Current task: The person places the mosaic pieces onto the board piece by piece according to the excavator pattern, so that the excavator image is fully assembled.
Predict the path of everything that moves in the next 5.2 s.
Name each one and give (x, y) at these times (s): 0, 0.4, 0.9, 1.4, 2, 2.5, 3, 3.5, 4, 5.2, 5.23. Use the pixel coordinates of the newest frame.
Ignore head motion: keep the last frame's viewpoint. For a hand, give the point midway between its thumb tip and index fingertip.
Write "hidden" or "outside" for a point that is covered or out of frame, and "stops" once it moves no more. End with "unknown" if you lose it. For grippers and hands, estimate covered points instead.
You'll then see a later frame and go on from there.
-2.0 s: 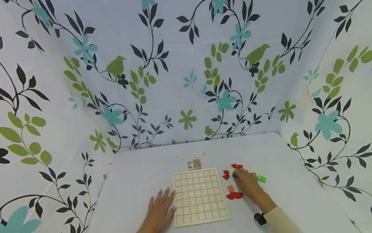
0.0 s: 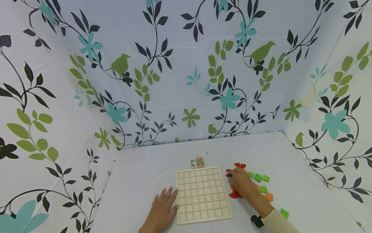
small blue semicircle piece: (230, 175) (223, 180) (219, 181) stops
green square piece: (240, 170) (240, 170) (240, 170) (240, 170) (240, 170) (240, 170) (240, 170) (240, 170) (235, 173) (221, 189) (221, 189)
right hand: (225, 176) (218, 180) (215, 181) (214, 181) (215, 182) (222, 174) (230, 169) (235, 170) (230, 173) (217, 190) (217, 190)

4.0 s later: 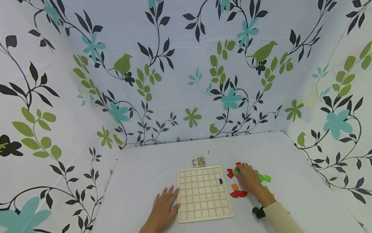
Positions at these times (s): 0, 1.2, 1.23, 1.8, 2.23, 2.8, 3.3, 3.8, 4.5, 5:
green square piece: (236, 172) (222, 188) stops
red quarter-circle piece: (230, 171) (230, 171) (230, 171) (230, 171) (230, 171) (234, 170) (235, 174) (235, 178) (226, 187) (224, 193)
right hand: (232, 173) (218, 189) (218, 189) (218, 190) (227, 172) (229, 172) (230, 175) (230, 180) (222, 189) (218, 197)

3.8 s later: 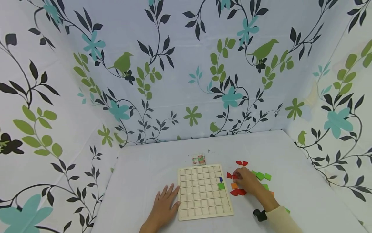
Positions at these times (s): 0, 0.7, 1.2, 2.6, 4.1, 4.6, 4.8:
red quarter-circle piece: (235, 177) (226, 186) (224, 192) stops
red quarter-circle piece: (229, 175) (229, 175) (229, 175) (229, 176) (232, 180) (225, 198) (224, 200)
right hand: (230, 178) (222, 187) (218, 195) (223, 177) (227, 182) (219, 200) (219, 202)

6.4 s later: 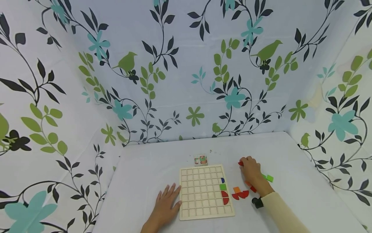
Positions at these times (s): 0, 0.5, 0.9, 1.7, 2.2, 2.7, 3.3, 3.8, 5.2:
red quarter-circle piece: (241, 163) (234, 165) (236, 164) (232, 163) (219, 169) (214, 174) stops
orange square piece: (248, 172) (248, 172) (248, 172) (248, 172) (248, 172) (248, 172) (248, 172) (247, 172) (231, 173)
right hand: (236, 164) (232, 164) (231, 165) (228, 164) (215, 170) (209, 177) (217, 172) (244, 172) (226, 172)

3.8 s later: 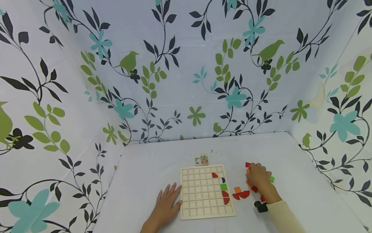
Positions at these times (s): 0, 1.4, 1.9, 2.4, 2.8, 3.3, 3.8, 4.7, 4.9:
orange square piece: (248, 172) (232, 173) (221, 176) (216, 179) stops
green square piece: (255, 174) (255, 174) (255, 174) (255, 174) (255, 174) (255, 174) (253, 173) (249, 171) (245, 171)
right hand: (245, 172) (227, 172) (217, 175) (212, 182) (212, 182) (212, 183) (232, 171) (245, 171) (240, 170)

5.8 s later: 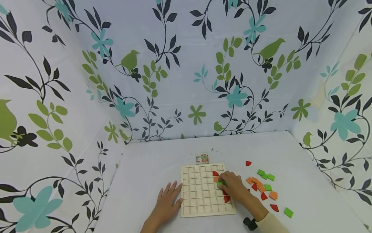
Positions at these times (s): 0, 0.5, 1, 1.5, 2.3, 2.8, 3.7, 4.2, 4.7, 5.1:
orange square piece: (254, 180) (254, 180) (254, 180) hidden hidden (254, 177) (238, 173) (219, 192) stops
right hand: (215, 184) (214, 187) (214, 187) (237, 179) (244, 177) (251, 177) (234, 173) (215, 192) (218, 190) (240, 181)

